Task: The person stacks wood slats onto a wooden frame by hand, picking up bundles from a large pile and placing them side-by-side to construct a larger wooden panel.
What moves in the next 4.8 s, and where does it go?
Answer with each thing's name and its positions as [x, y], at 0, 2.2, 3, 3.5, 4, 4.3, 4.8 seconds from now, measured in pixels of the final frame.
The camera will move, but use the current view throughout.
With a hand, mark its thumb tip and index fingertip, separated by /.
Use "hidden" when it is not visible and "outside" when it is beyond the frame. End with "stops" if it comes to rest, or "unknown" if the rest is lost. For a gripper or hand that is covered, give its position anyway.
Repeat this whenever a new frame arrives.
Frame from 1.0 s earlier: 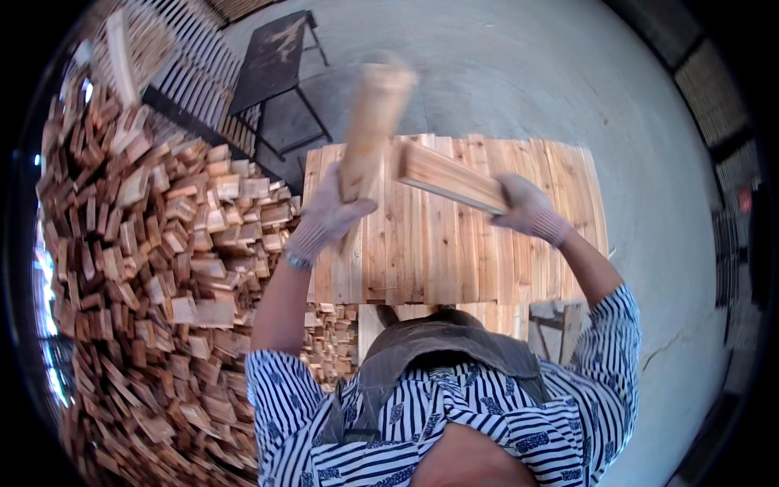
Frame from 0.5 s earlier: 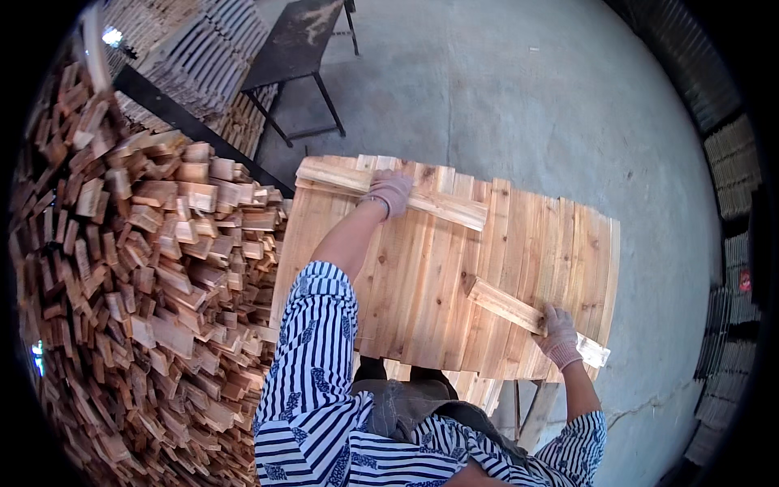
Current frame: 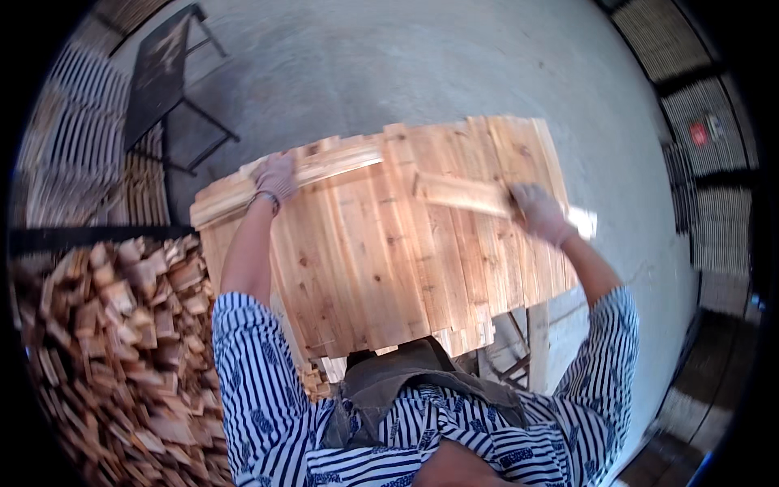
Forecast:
short stack of pale wood slats: [505, 203] [403, 397] stops
bundle of wood slats: hidden hidden hidden [64, 419] [186, 320] [139, 345] [173, 335]
pair of reddish wood slats: hidden hidden hidden hidden [210, 296] [166, 291] [181, 290]
left hand: [288, 179]/[289, 160] [223, 371]/[208, 343] unknown

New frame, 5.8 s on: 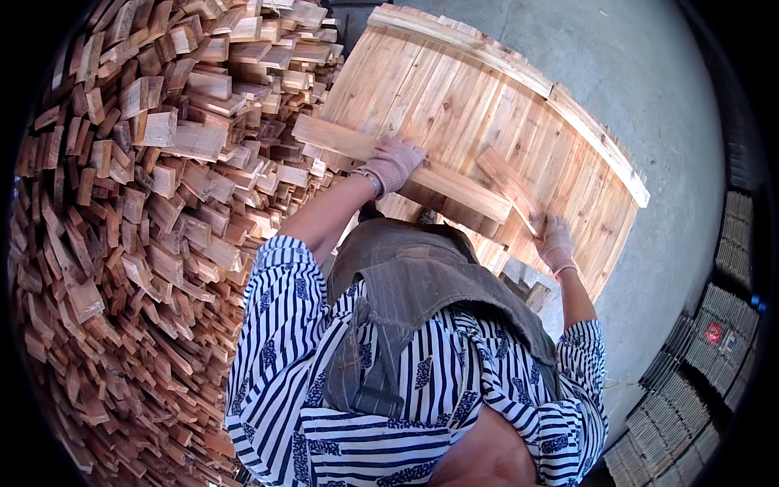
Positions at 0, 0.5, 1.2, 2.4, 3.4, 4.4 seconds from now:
bundle of wood slats: [402, 170] [405, 173] [408, 172] [419, 175] stops
pair of reddish wood slats: [523, 207] [527, 206] [554, 254] hidden hidden hidden
single wood slat: hidden hidden hidden [347, 124] [377, 72] [377, 72]
left hand: [409, 164]/[414, 158] [403, 168]/[416, 160] [397, 178]/[409, 158] [303, 95]/[259, 58] unknown
right hand: [537, 236]/[547, 211] [545, 236]/[549, 220] [556, 252]/[559, 244] [367, 127]/[345, 28] unknown

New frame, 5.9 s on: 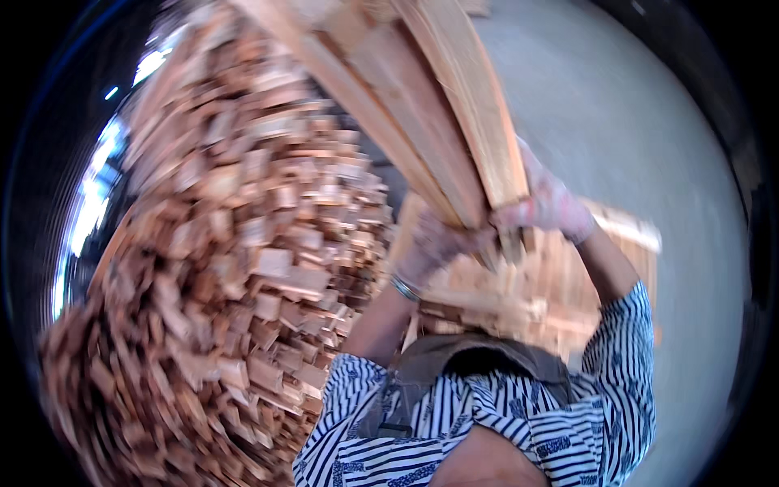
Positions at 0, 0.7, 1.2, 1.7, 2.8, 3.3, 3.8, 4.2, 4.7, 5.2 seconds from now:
single wood slat: [430, 227] [430, 227] [430, 227] [430, 227] [419, 230] [426, 237] [426, 241] [406, 235] [404, 226] [404, 233]
bundle of wood slats: [426, 128] [548, 172] [537, 258] [572, 266] [570, 252] [570, 252] [570, 252] [570, 252] [577, 248] [569, 257]
left hand: [465, 208]/[474, 193] [551, 246]/[542, 213] [522, 276]/[528, 265] [484, 253]/[478, 242] [433, 232]/[418, 223] [431, 238]/[418, 223] [432, 239]/[416, 226] [412, 230]/[408, 224] stops
right hand: [493, 219]/[492, 124] [545, 245]/[560, 209] [546, 266]/[559, 268] [578, 275]/[595, 270] [440, 235]/[464, 229] [521, 257]/[542, 234] [456, 242]/[475, 249] [432, 240]/[457, 246] [557, 273]/[587, 248] [560, 260]/[588, 245]

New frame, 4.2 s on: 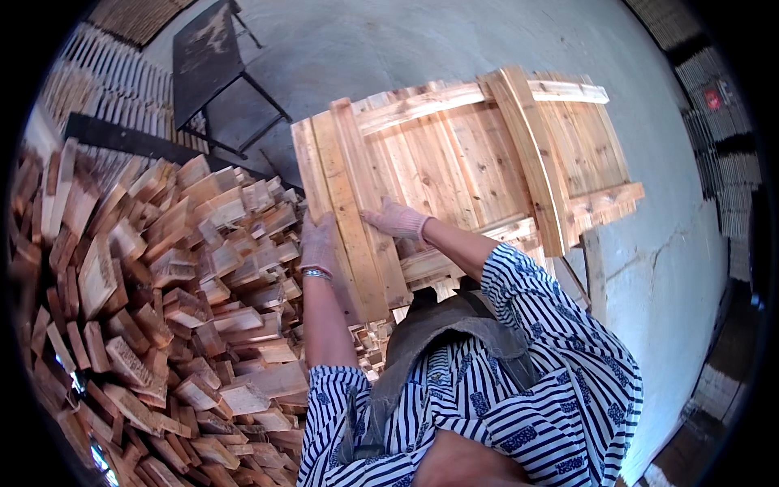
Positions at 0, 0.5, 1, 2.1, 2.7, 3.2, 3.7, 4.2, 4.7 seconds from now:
single wood slat: [323, 219] [316, 210] [320, 219] [335, 191] [305, 262] stops
bundle of wood slats: [529, 158] [533, 143] [531, 159] [402, 208] stops
bundle of wood slats: hidden hidden hidden [57, 343] [61, 351] [67, 367] [68, 388] [139, 419] [156, 351]
left hand: [326, 212]/[318, 205] [322, 217]/[319, 213] [324, 213]/[319, 207] [340, 202]/[327, 200] [370, 324]/[355, 319] [332, 363]/[308, 364] unknown
right hand: [360, 215]/[387, 199] [519, 176]/[540, 136] [519, 164]/[541, 132] [321, 199]/[305, 113] unknown

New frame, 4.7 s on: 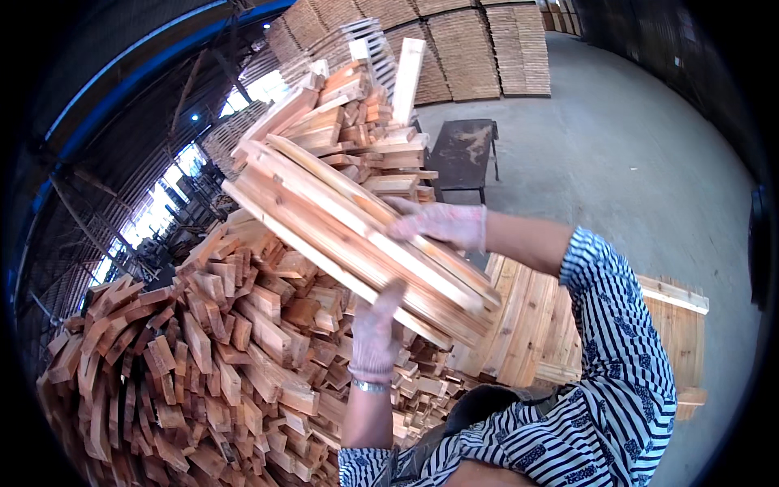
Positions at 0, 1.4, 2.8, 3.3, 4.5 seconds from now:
bundle of wood slats: [365, 243] [591, 297] [599, 325] [556, 313] [645, 329]
left hand: [395, 297]/[387, 273] [566, 314]/[577, 307] [496, 302]/[481, 290] [480, 305]/[474, 307] [504, 326]/[478, 299]
right hand: [405, 235]/[384, 212] [597, 312]/[614, 297] [587, 320]/[613, 309] [542, 317]/[572, 301] [639, 341]/[656, 331]

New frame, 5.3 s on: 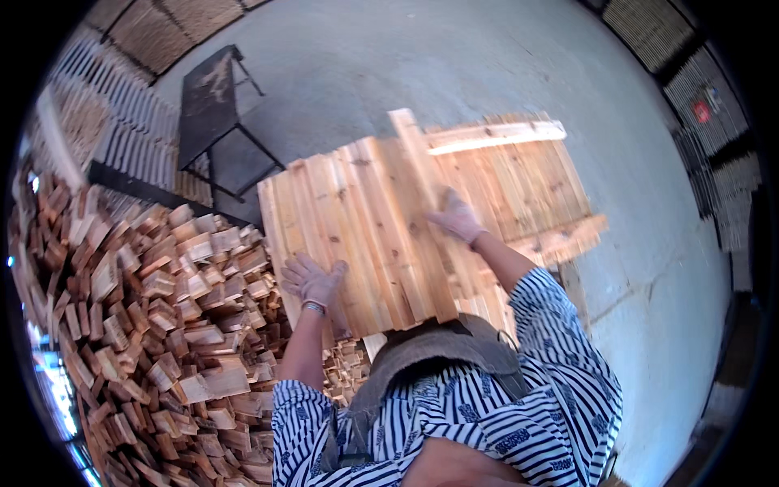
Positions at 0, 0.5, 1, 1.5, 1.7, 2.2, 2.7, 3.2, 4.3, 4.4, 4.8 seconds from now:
bundle of wood slats: [432, 201] [426, 211] hidden hidden hidden hidden hidden [302, 364] stops
large bundle of wood slats: hidden [32, 255] [31, 239] [30, 224] [30, 220] [31, 223] [30, 240] [53, 226] [128, 246] [146, 256] [157, 222]
right hand: [429, 217]/[451, 194] [432, 201]/[439, 180] unknown

